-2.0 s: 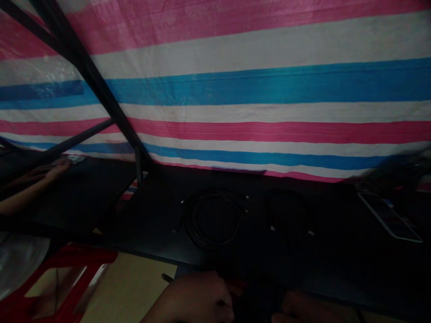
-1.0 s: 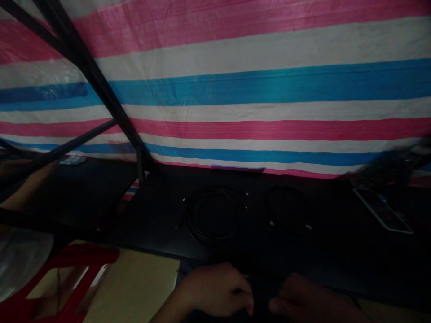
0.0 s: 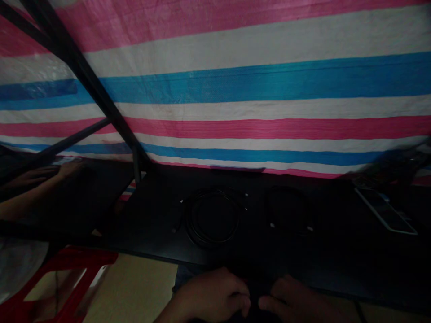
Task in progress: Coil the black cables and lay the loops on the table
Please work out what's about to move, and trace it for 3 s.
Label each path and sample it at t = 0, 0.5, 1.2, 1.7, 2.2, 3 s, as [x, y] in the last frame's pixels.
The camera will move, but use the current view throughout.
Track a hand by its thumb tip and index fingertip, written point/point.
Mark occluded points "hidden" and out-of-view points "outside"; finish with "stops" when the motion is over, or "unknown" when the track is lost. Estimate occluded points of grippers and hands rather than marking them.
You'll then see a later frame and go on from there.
left hand: [242, 307]/outside [223, 286]/[227, 306] [228, 295]/[227, 314] [240, 305]/outside [247, 311]/outside [248, 314]/outside
right hand: [265, 304]/[275, 316] [285, 294]/[300, 312] [268, 296]/[287, 318] [266, 299]/[280, 316] [267, 301]/[278, 310] [273, 313]/[286, 322]

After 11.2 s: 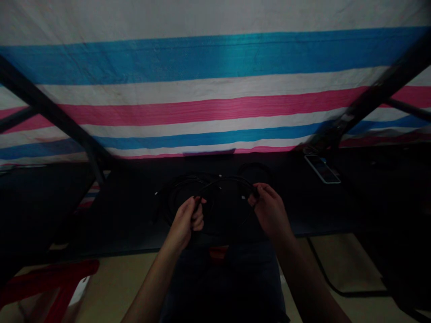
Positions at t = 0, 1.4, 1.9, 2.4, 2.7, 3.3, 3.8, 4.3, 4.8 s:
black cable: [222, 182] [218, 176] [225, 203] [209, 188] [221, 178] [191, 183] [204, 174] [215, 186] [223, 208]
left hand: [195, 196]/[204, 202] [198, 190]/[198, 196] [215, 195]/[216, 196] [211, 197]/[216, 196] [218, 186]/[217, 180] [165, 173]/[175, 164] [183, 190]/[190, 180] [232, 240]/[238, 239] [188, 233]/[203, 240]
right hand: [256, 185]/[256, 187] [257, 190]/[251, 199] [248, 198]/[240, 203] [218, 220]/[208, 214] [215, 223]/[212, 217] [207, 220]/[207, 220] [226, 191]/[226, 195] [229, 191]/[230, 194] [240, 200]/[235, 193]

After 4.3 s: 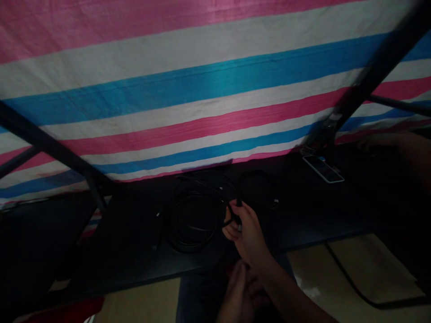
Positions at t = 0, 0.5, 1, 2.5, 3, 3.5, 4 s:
black cable: [215, 202] [225, 227] [219, 199] [214, 196] [220, 187] [219, 192] [219, 193]
left hand: [240, 260]/[248, 256] [190, 261]/[208, 266] [203, 222]/[200, 219] [168, 201]/[215, 203] [200, 200]/[199, 204] [205, 211]/[203, 202] [212, 209]/[203, 180]
right hand: [229, 207]/[231, 211] [242, 216]/[236, 208] [249, 221]/[242, 214] [242, 201]/[237, 203] [246, 204]/[244, 189] [235, 193]/[226, 184] [238, 186]/[236, 194]

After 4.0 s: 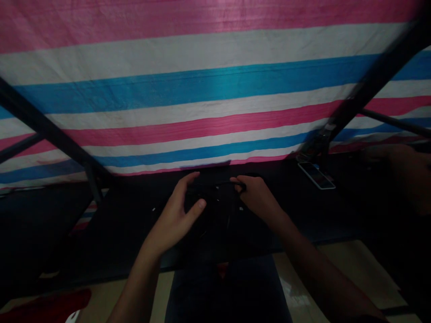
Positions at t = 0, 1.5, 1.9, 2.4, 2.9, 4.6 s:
black cable: [215, 188] [212, 168] [200, 162] [184, 150] [194, 160] [255, 181]
left hand: [209, 202]/[202, 175] [156, 172]/[161, 200] [142, 169]/[146, 200] [120, 163]/[130, 194] [140, 170]/[143, 199] [240, 189]/[233, 179]
right hand: [234, 184]/[232, 191] [253, 165]/[251, 159] [259, 184]/[256, 182] [290, 217]/[277, 196] [301, 202]/[296, 201] unknown

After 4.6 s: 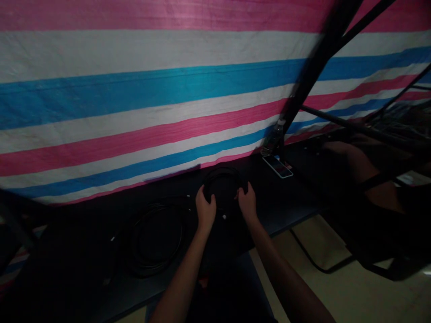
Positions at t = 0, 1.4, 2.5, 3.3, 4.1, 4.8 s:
black cable: [224, 184] [227, 187] [223, 198] stops
black cable: [155, 238] [155, 238] [155, 239] [95, 219] [177, 236] [179, 223]
left hand: [211, 195]/[204, 186] [214, 194]/[211, 184] [170, 253]/[167, 251] [38, 255]/[50, 257] [193, 254]/[198, 255] [164, 246]/[159, 240]

